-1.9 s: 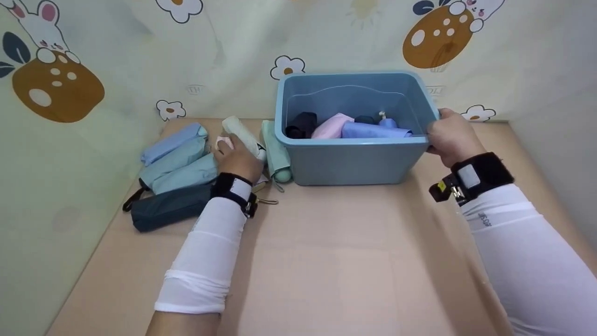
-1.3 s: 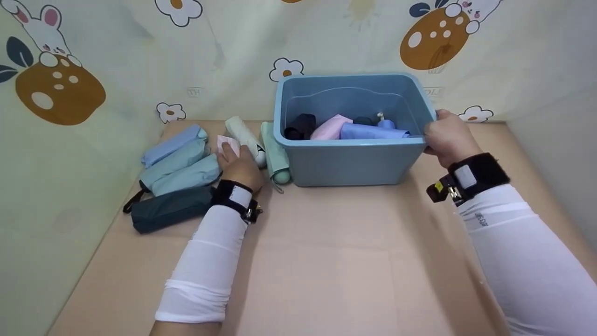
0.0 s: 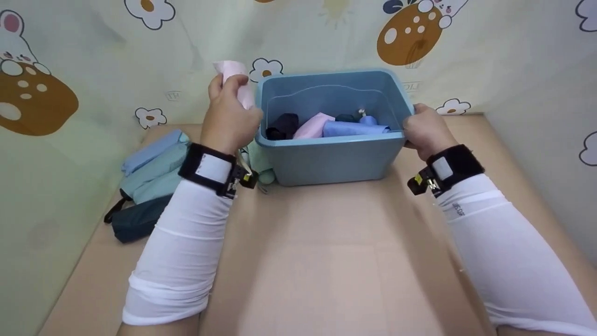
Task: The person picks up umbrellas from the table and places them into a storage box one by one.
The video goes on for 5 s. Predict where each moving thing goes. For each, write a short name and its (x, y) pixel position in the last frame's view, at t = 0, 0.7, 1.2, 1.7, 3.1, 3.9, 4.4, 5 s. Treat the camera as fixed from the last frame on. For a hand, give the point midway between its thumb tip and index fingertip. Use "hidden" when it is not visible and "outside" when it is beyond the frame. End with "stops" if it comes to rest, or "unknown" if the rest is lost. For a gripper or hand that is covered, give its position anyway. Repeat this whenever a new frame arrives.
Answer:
pale pink folded umbrella: (239, 86) (265, 82) (289, 83) (302, 96) (315, 114) (307, 120) stops
mint green folded umbrella: (260, 162) (260, 162) (260, 162) (260, 162) (260, 162) (260, 162) (257, 149) (252, 144)
left hand: (245, 97) (266, 94) (287, 98) (299, 111) (309, 114) (250, 143) (262, 155) (254, 152)

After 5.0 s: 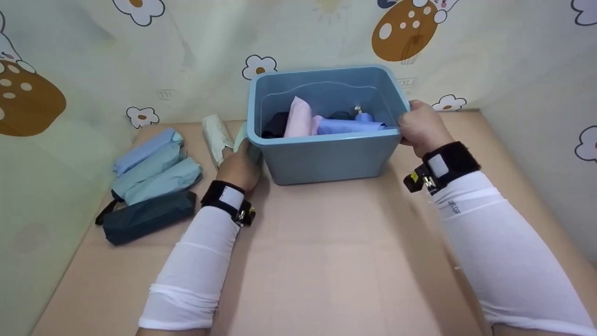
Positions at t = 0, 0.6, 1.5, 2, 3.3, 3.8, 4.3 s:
mint green folded umbrella: (246, 143) (223, 121) (267, 82) (305, 90) (323, 115) stops
left hand: (249, 151) (217, 130) (258, 93) (313, 104) (324, 111) (225, 113) (221, 144)

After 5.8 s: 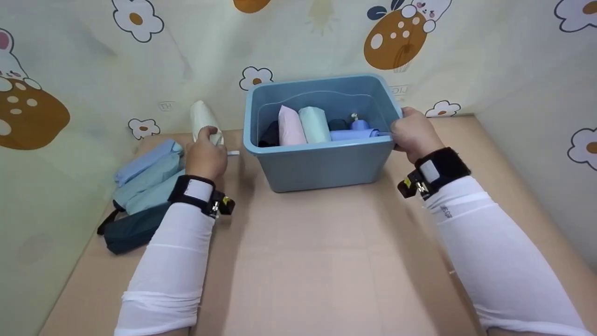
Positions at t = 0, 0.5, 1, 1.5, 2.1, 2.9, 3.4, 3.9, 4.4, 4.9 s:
cream-white folded umbrella: (206, 125) (224, 89) (280, 90) (299, 93) (319, 103) (333, 110) (340, 119) stops
left hand: (214, 138) (231, 109) (285, 110) (305, 112) (321, 118) (338, 122) (333, 136) (338, 139) (343, 137) (324, 137)

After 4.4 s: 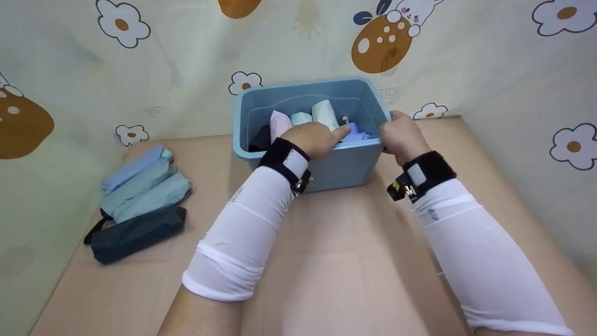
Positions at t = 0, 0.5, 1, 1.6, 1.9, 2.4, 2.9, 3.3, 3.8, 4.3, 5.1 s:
dark teal folded umbrella: (139, 234) (139, 234) (139, 234) (129, 236) (134, 234) (186, 222) (189, 225) (193, 185) (223, 133) (253, 104) (269, 107)
left hand: (332, 140) (313, 141) (204, 184) (169, 224) (158, 228) (194, 217) (175, 227) (181, 191) (212, 139) (240, 111) (270, 115)

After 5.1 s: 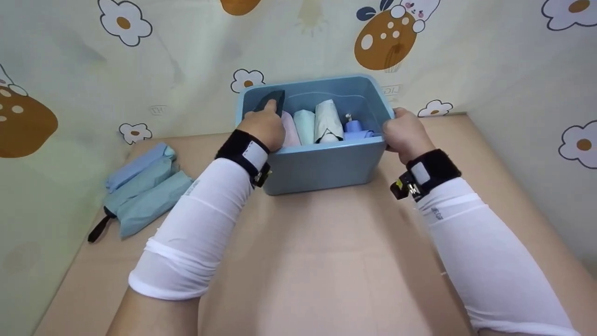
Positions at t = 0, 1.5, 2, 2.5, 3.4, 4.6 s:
dark teal folded umbrella: (271, 105) (266, 111) (264, 123) stops
light aqua folded umbrella: (154, 203) (154, 203) (154, 203) (154, 203) (156, 200) (176, 199)
left hand: (272, 113) (273, 143) (231, 116) (156, 158) (153, 193) (185, 195)

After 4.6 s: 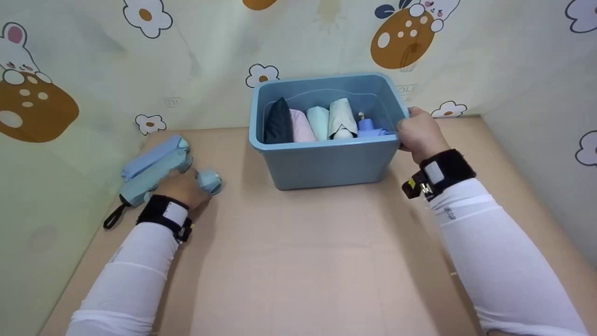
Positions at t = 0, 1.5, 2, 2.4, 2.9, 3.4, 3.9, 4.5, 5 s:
light aqua folded umbrella: (199, 186) (215, 110) (293, 91) (324, 104) (336, 113) (332, 117) (331, 119) (325, 111) (323, 112)
left hand: (198, 186) (227, 118) (298, 106) (322, 113) (329, 118) (328, 130) (327, 131) (335, 138) (331, 141)

